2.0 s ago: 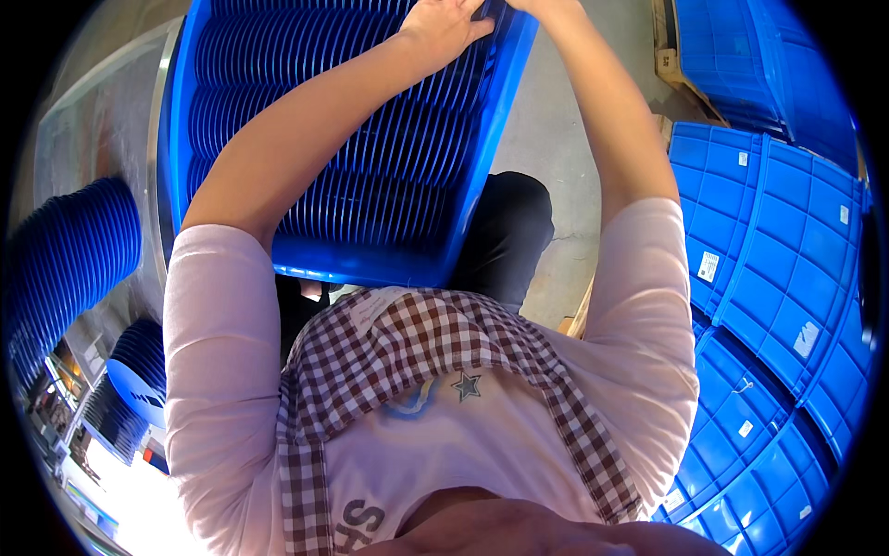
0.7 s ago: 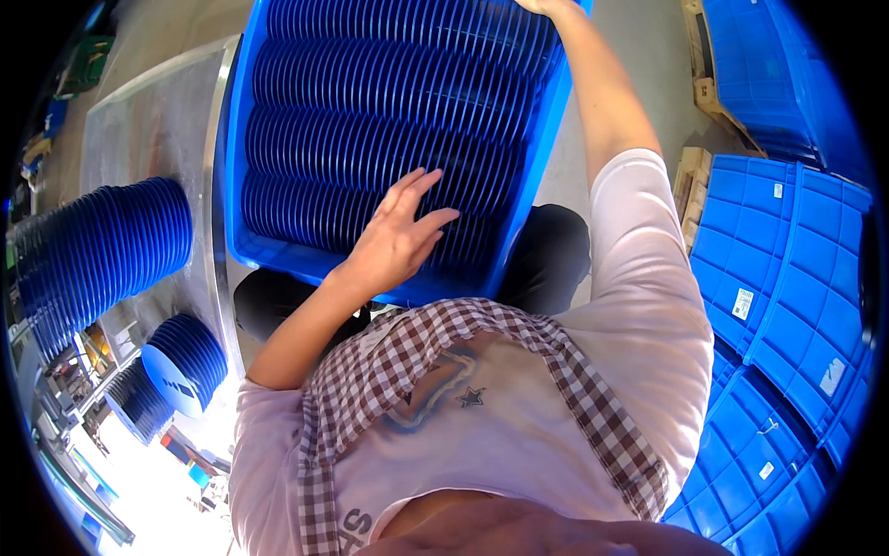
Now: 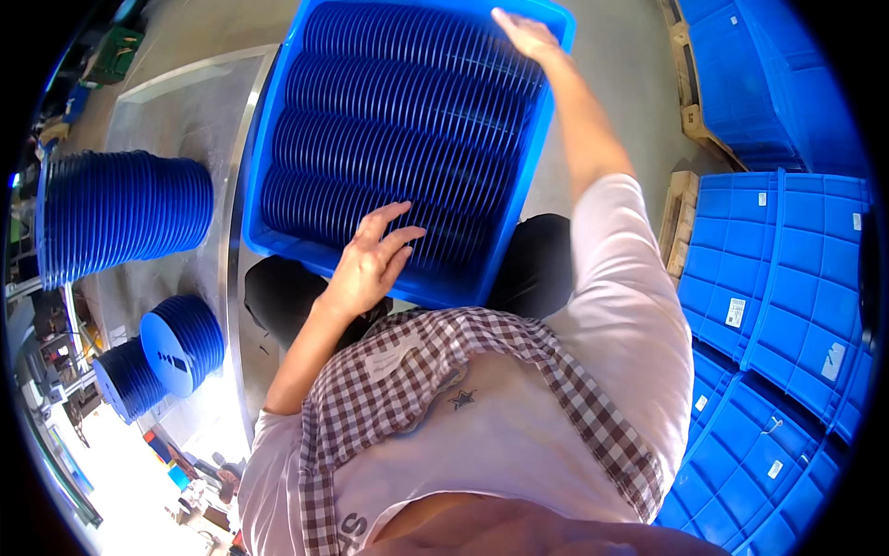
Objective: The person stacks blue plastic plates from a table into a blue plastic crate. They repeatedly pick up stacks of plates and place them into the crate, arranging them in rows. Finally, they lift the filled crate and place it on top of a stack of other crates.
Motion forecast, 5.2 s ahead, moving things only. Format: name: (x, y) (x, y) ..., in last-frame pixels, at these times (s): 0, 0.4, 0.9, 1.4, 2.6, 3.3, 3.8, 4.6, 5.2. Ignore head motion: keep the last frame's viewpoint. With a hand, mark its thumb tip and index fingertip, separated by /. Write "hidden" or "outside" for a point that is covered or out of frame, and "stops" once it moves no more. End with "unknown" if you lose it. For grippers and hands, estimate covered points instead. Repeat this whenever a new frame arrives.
left hand: (403, 249)/(420, 231) (334, 117)/(340, 101) (291, 45)/(296, 34) (308, 36)/(305, 32) (334, 38)/(326, 23) (355, 37)/(351, 20) (364, 39)/(373, 22) (384, 40)/(405, 22) (407, 41)/(403, 20)
right hand: (495, 13)/(507, 10) (473, 155)/(466, 144) (391, 244)/(386, 231) (383, 260)/(378, 245) (385, 258)/(379, 242) (383, 256)/(380, 242) stops

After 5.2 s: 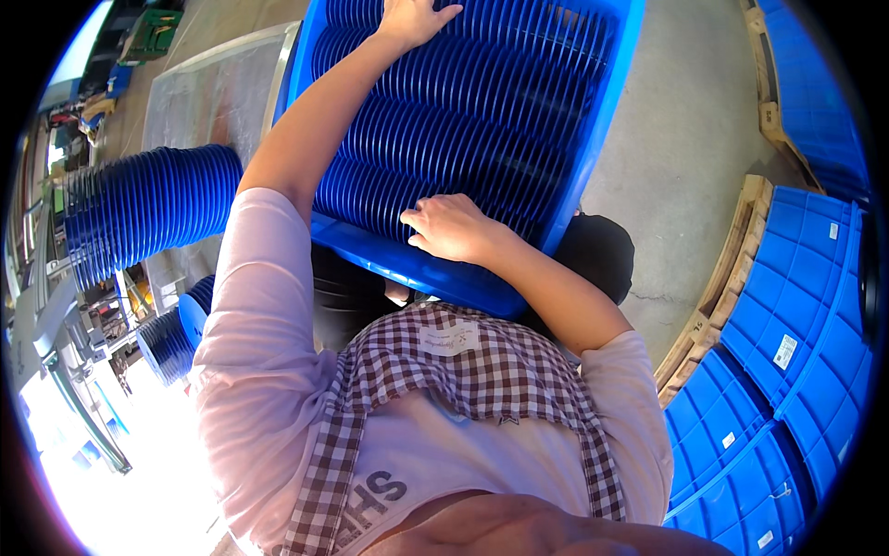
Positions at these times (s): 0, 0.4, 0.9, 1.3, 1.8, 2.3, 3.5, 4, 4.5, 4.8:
left hand: (453, 8)/outside (458, 14)/outside (490, 22)/outside (497, 24)/(512, 5) (523, 30)/(535, 3) (549, 32)/(542, 12) (585, 60)/(580, 25) (313, 335)/(306, 322) (267, 443)/(265, 447) (289, 446)/(288, 457)
right hand: (418, 241)/(422, 226) (417, 240)/(422, 228) (417, 238)/(422, 227) (415, 240)/(420, 227) (413, 237)/(420, 225) (414, 236)/(423, 223) (442, 231)/(439, 211) (455, 208)/(443, 197) (446, 184)/(437, 177) (380, 194)/(375, 188)

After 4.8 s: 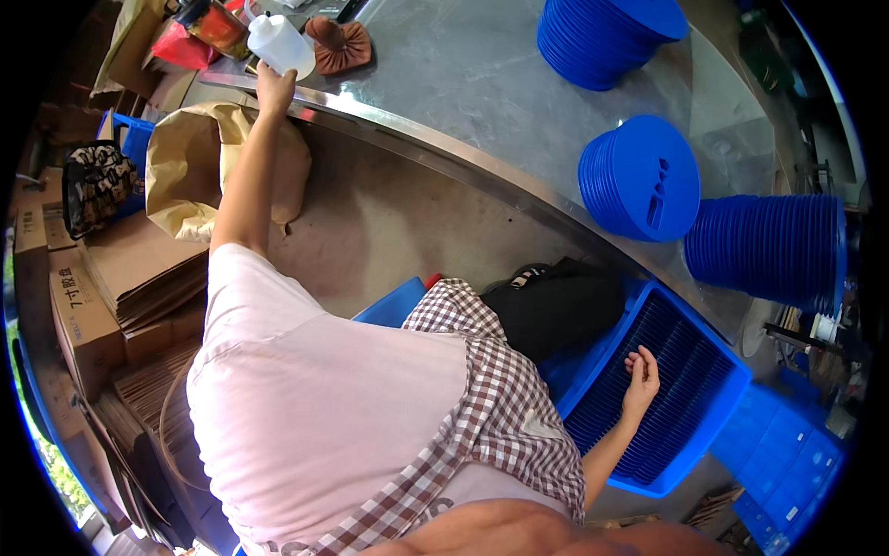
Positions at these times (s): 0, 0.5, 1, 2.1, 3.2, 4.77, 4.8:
white translucent plastic bottle: (282, 44) (325, 25) stops
left hand: (295, 68)/(270, 59) (298, 39)/(272, 25) (298, 39)/(269, 24) (554, 325)/(582, 282) (598, 342)/(608, 325) (597, 316)/(589, 312) (596, 317)/(589, 313)
right hand: (639, 358)/(639, 347) (642, 351)/(643, 341) (625, 353)/(627, 342) (611, 383)/(615, 372) (602, 434)/(610, 433) (575, 418)/(577, 421) (573, 416)/(574, 419)

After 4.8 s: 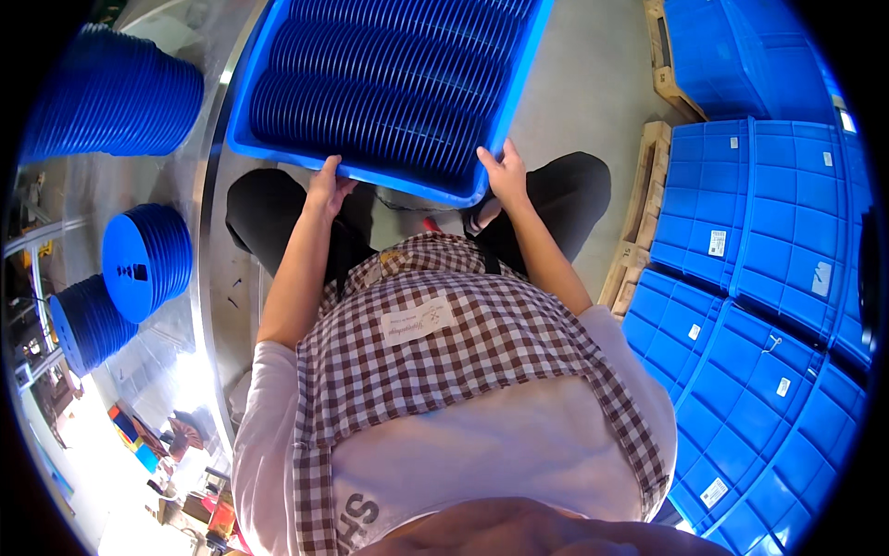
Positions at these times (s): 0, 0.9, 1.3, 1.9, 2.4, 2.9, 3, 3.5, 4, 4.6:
blue plastic crate filled with plates: (389, 69) (389, 69) (389, 69) (389, 69) (506, 59) (481, 50) (477, 60) (448, 71) (463, 70) (454, 77)
left hand: (343, 154)/(346, 158) (417, 183)/(384, 162) (428, 179)/(402, 169) (474, 197)/(444, 182) outside outside outside outside outside outside
right hand: (485, 146)/(496, 136) (608, 124)/(621, 127) (558, 142)/(563, 143) (569, 125)/(558, 132) (582, 152)/(560, 142) (565, 195)/(547, 186) (572, 193)/(547, 183) (564, 199)/(532, 200) (570, 205)/(543, 203) (544, 204)/(522, 187)

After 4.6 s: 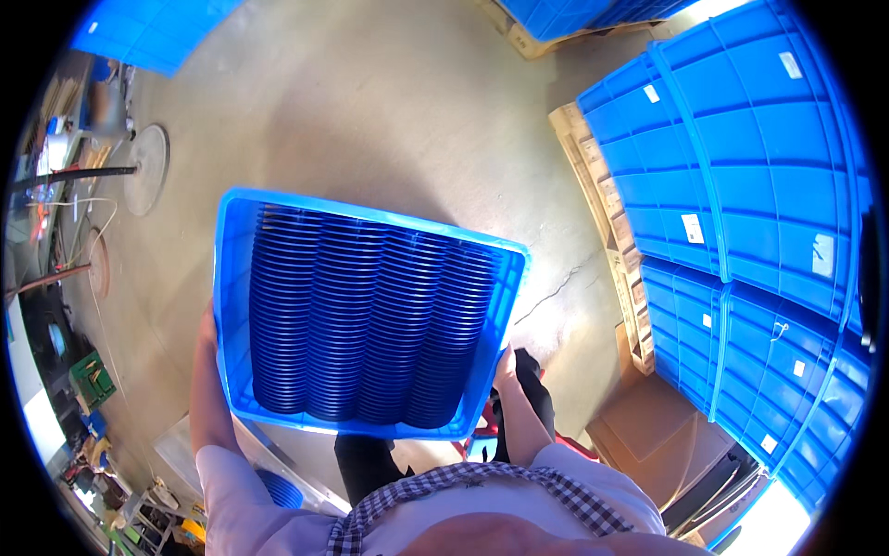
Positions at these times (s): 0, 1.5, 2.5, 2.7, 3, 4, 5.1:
blue plastic crate filled with plates: (368, 317) (461, 30) hidden outside outside outside outside
right hand: (509, 331)/(485, 326) (801, 156)/(766, 138) (753, 5)/outside (756, 15)/(739, 4) (745, 18)/(729, 11) outside/(714, 16) (729, 53)/(728, 76)

